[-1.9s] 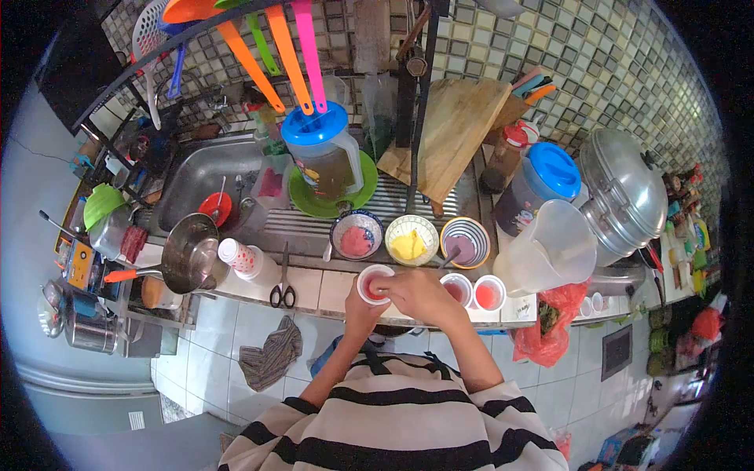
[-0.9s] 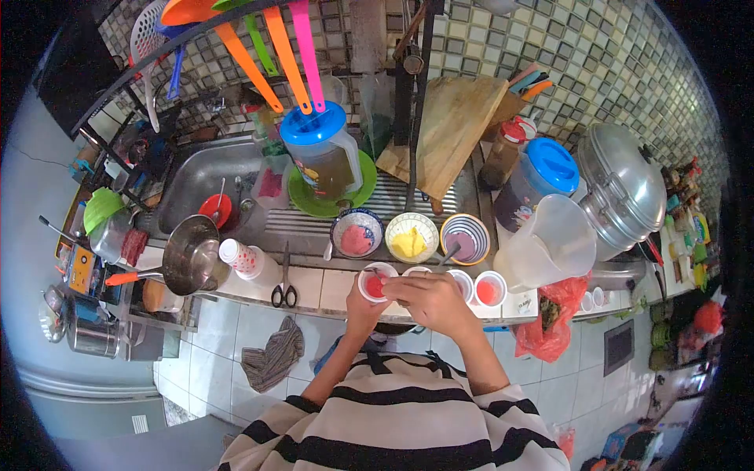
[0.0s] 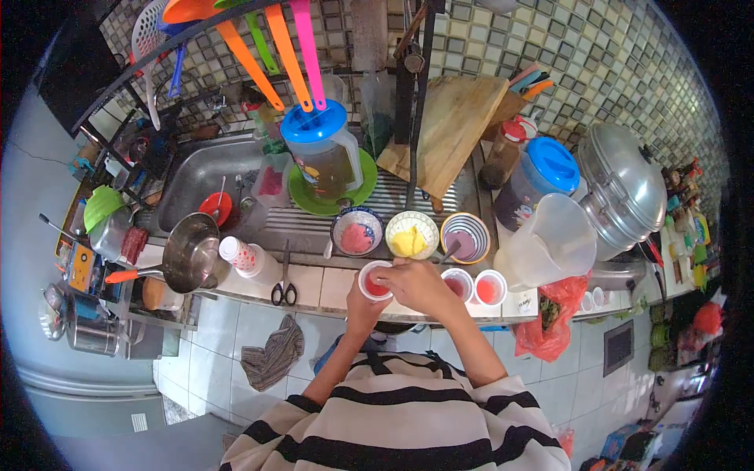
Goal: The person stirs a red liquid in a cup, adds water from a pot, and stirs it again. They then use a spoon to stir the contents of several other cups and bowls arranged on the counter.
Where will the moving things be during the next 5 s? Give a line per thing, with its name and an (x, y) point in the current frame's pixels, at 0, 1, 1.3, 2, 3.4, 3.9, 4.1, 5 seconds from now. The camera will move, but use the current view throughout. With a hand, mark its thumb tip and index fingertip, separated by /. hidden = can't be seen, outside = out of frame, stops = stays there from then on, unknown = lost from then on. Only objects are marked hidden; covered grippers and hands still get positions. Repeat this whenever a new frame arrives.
long metal spoon: (381, 281) (382, 283) (383, 283) (385, 280) (383, 270) (391, 250) stops
metal spoon: (450, 253) (450, 253) (450, 253) (450, 253) (450, 253) (435, 271) (439, 263) (448, 302)
right hand: (389, 282)/(379, 277) (392, 284)/(385, 282) (392, 284)/(384, 282) (393, 284)/(388, 282) (387, 270)/(383, 266) (431, 264)/(443, 244) (455, 252)/(465, 245) (457, 318)/(456, 311)

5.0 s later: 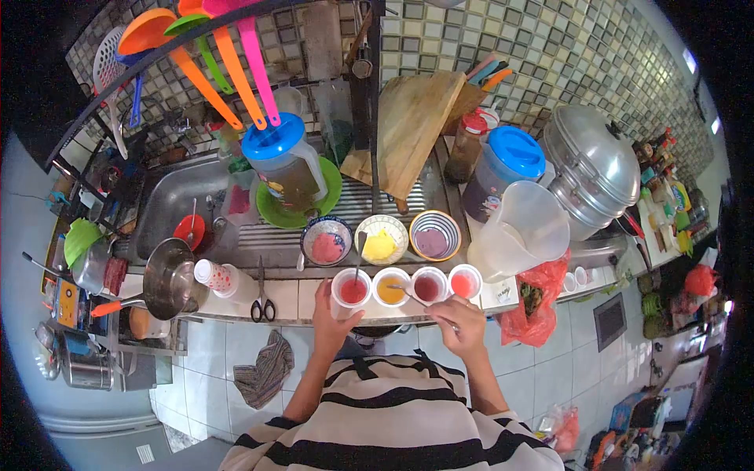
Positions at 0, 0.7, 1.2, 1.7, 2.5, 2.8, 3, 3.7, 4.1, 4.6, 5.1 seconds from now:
long metal spoon: (359, 257) (359, 257) (359, 257) (359, 257) (359, 257) (359, 257) (359, 257) (359, 257) (359, 257) (346, 292) (364, 311)
metal spoon: (421, 301) (420, 285) stops
plastic cup with red dots: (211, 274) (211, 274) (208, 271) (206, 279) (145, 285) (154, 301) (172, 306) (236, 320) (263, 313) (272, 308) (275, 303)
left hand: (363, 311)/(331, 282) (222, 294)/(193, 291) (216, 275)/(196, 269) (215, 277)/(197, 269) (136, 282)/(134, 272) (133, 308)/(140, 283) (150, 306)/(160, 282) (251, 345)/(238, 307) (279, 329)/(273, 308) (290, 325)/(282, 305) (292, 319)/(282, 298)
right hand: (431, 317)/(429, 311) (431, 290)/(440, 271) (456, 292)/(461, 277) (320, 346)/(316, 322) (216, 307)/(224, 258) (209, 312)/(217, 256) (194, 330)/(198, 263) (239, 342)/(245, 306) (361, 252)/(375, 240) (353, 317)/(343, 310) (371, 344)/(361, 338)

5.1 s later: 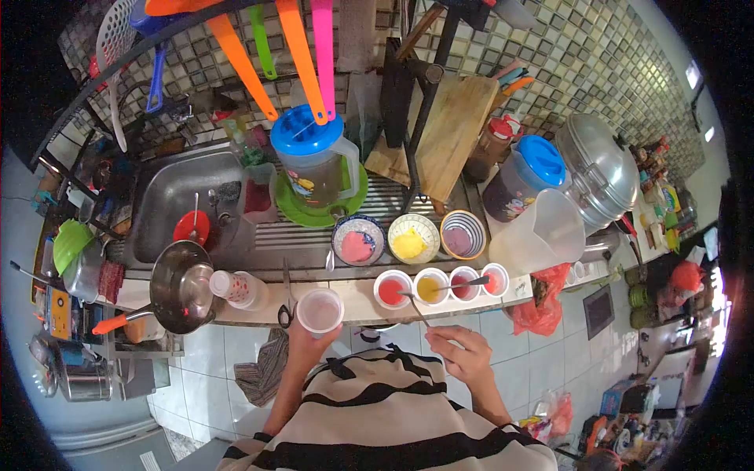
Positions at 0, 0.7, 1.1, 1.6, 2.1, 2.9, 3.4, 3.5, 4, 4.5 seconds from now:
long metal spoon: (419, 314) (427, 312) (504, 249) (454, 233) (449, 237) (450, 233) (455, 240) (449, 254) (424, 305) (454, 237)
plastic cup with red dots: (319, 311) (344, 297) (341, 301) (332, 298) (334, 303) (339, 304) (359, 302) (363, 303) (371, 311) (372, 311)
left hand: (338, 326)/(324, 304) (367, 311)/(350, 291) (364, 311)/(347, 297) (356, 306)/(339, 292) (357, 310)/(342, 298) (365, 314)/(347, 299) (380, 311)/(361, 292) (381, 318)/(358, 292) (389, 323)/(366, 298) (392, 323)/(368, 297)
right hand: (435, 346)/(429, 342) (457, 340)/(449, 333) (555, 254)/(553, 250) (471, 238)/(466, 235) (470, 232)/(463, 233) (484, 225)/(476, 228) (507, 230)/(495, 230) (504, 241)/(490, 243) (468, 301)/(455, 303) (505, 221)/(495, 226)

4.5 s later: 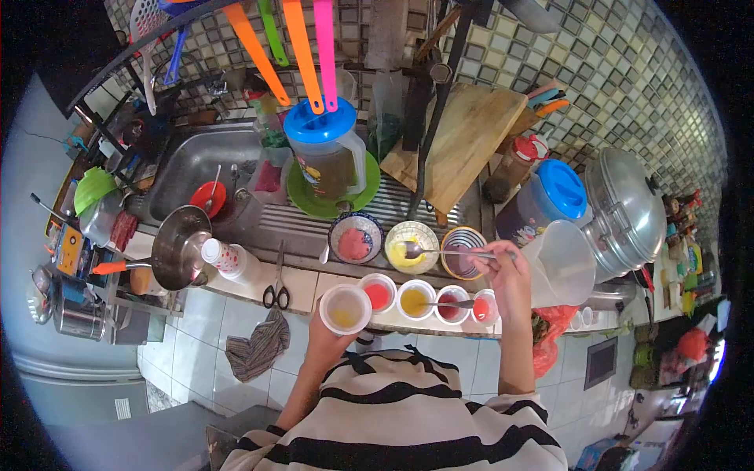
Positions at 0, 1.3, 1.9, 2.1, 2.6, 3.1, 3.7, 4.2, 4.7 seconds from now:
long metal spoon: (447, 252) (472, 275) (473, 277) (476, 276) (488, 282) (425, 329) (458, 300) (484, 281) (478, 282)
plastic cup with red dots: (345, 310) (336, 306) (337, 308) (335, 309) (344, 313) (357, 316) (366, 320) (369, 323) hidden
left hand: (363, 326)/(344, 294) (355, 321)/(336, 292) (355, 323)/(338, 296) (354, 325)/(336, 298) (361, 329)/(345, 303) (374, 334)/(355, 299) (381, 336)/(362, 301) (386, 336)/(369, 301) unknown
right hand: (503, 245)/(492, 248) (488, 288)/(486, 284) (494, 292)/(490, 292) (501, 293)/(496, 293) (526, 311)/(519, 310) (487, 364)/(479, 358) (520, 320)/(508, 315) (503, 301)/(497, 297) (501, 295)/(494, 293)

